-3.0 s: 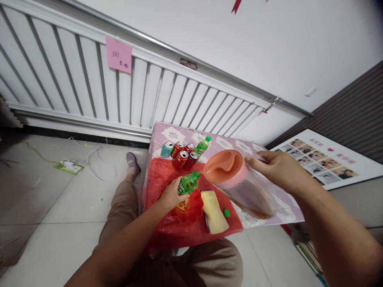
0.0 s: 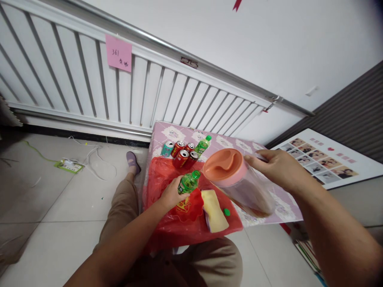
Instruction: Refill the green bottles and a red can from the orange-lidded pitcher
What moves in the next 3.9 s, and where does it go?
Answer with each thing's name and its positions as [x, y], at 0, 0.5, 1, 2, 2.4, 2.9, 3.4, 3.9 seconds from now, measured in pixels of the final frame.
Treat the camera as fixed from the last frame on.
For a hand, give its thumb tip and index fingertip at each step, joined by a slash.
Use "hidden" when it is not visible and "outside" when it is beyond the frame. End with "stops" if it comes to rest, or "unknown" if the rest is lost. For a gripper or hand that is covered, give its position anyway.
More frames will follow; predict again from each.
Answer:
orange-lidded pitcher: [237, 181] [237, 182] [229, 183] [216, 166] stops
green bottle cap: [227, 212] [227, 212] [227, 212] [227, 212] [227, 212] [229, 213] [217, 180] [199, 175]
right hand: [244, 156]/[258, 166] [244, 157]/[258, 167] [248, 164]/[251, 173] [232, 170]/[225, 175] [239, 197]/[238, 196] [227, 212]/[228, 210] [216, 183]/[215, 175] [199, 176]/[195, 167]

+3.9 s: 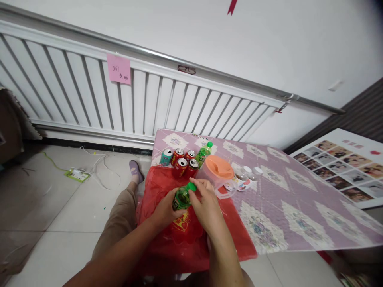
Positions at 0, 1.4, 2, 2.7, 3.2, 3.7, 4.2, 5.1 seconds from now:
yellow cloth: [219, 233] [219, 233] [219, 233] [219, 233] [219, 233] [219, 233] [214, 219] [218, 192]
right hand: [191, 190]/[187, 178] [192, 188]/[191, 179] [192, 188]/[192, 178] [190, 188]/[191, 179] [190, 192]/[192, 179] [191, 192]/[195, 180] [207, 232]/[211, 214] [217, 197]/[220, 182]

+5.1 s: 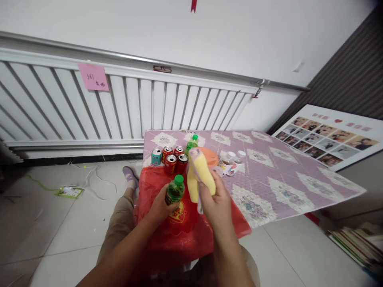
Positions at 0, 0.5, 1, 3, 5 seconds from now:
green plastic bottle: [175, 192] [171, 200] [170, 197] [172, 195] [172, 192]
yellow cloth: [200, 177] [170, 179] [173, 180] [188, 195] [184, 198]
right hand: [200, 183]/[202, 168] [174, 182]/[178, 170] [176, 191]/[178, 172] [188, 191]/[198, 178] [184, 201]/[191, 184]

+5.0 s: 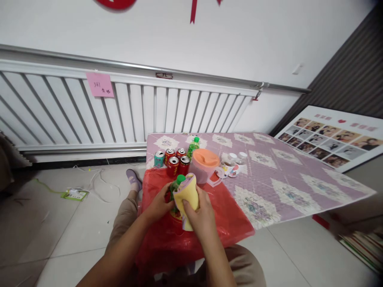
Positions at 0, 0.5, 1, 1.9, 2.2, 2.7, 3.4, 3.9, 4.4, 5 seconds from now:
yellow cloth: [187, 197] [194, 206] [186, 203] [190, 205] [182, 196] [198, 201] [183, 191] [197, 200] [187, 213] [187, 212]
left hand: [177, 201]/[176, 182] [175, 203]/[173, 178] [178, 202]/[173, 184] [178, 202]/[170, 180] [180, 203]/[175, 183] [176, 202]/[173, 179] [177, 202]/[173, 183] [172, 200]/[171, 179] [174, 201]/[168, 181] unknown
right hand: [187, 200]/[193, 184] [195, 207]/[199, 192] [187, 206]/[191, 192] [193, 208]/[196, 193] [184, 200]/[189, 184] [198, 201]/[204, 187] [183, 194]/[189, 179] [195, 194]/[198, 185] [185, 200]/[186, 194] [187, 197]/[186, 194]

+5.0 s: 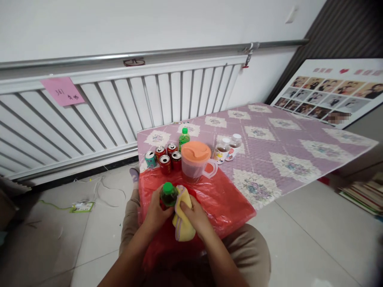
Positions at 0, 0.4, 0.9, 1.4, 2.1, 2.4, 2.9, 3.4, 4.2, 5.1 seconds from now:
yellow cloth: [184, 214] [184, 210] [188, 211] [179, 214] [180, 209] [185, 212] [179, 208] [185, 206] [183, 209] [217, 215]
right hand: [181, 200]/[180, 194] [184, 197]/[184, 188] [185, 198]/[185, 193] [178, 200]/[179, 194] [179, 200]/[180, 190] [183, 200]/[183, 194] [179, 200]/[180, 189] [185, 196]/[186, 188] [184, 196]/[184, 189] [211, 206]/[213, 195]

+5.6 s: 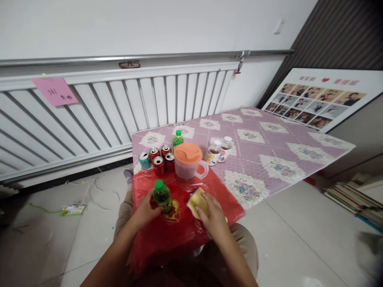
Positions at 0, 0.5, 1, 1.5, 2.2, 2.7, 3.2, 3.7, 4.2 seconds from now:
green plastic bottle: [163, 197] [170, 197] [200, 198] [214, 207] [246, 181] [238, 158] stops
green bottle cap: [159, 185] [163, 183] [195, 186] [218, 195] [265, 164] [245, 147] stops
yellow cloth: [198, 204] [199, 205] [208, 217] [214, 214] stops
left hand: [163, 206]/[162, 189] [169, 205]/[167, 188] [199, 207]/[197, 189] [207, 216]/[209, 189] [178, 210]/[174, 198] [164, 212]/[161, 203] [169, 208]/[165, 199] [174, 183]/[171, 176] [181, 134]/[179, 126]
right hand: [198, 206]/[200, 193] [202, 207]/[203, 196] [207, 214]/[210, 198] [209, 219]/[211, 194] [234, 186]/[237, 181] [232, 160]/[234, 159] [234, 169]/[240, 165] [210, 191]/[206, 190] [211, 190]/[207, 191]

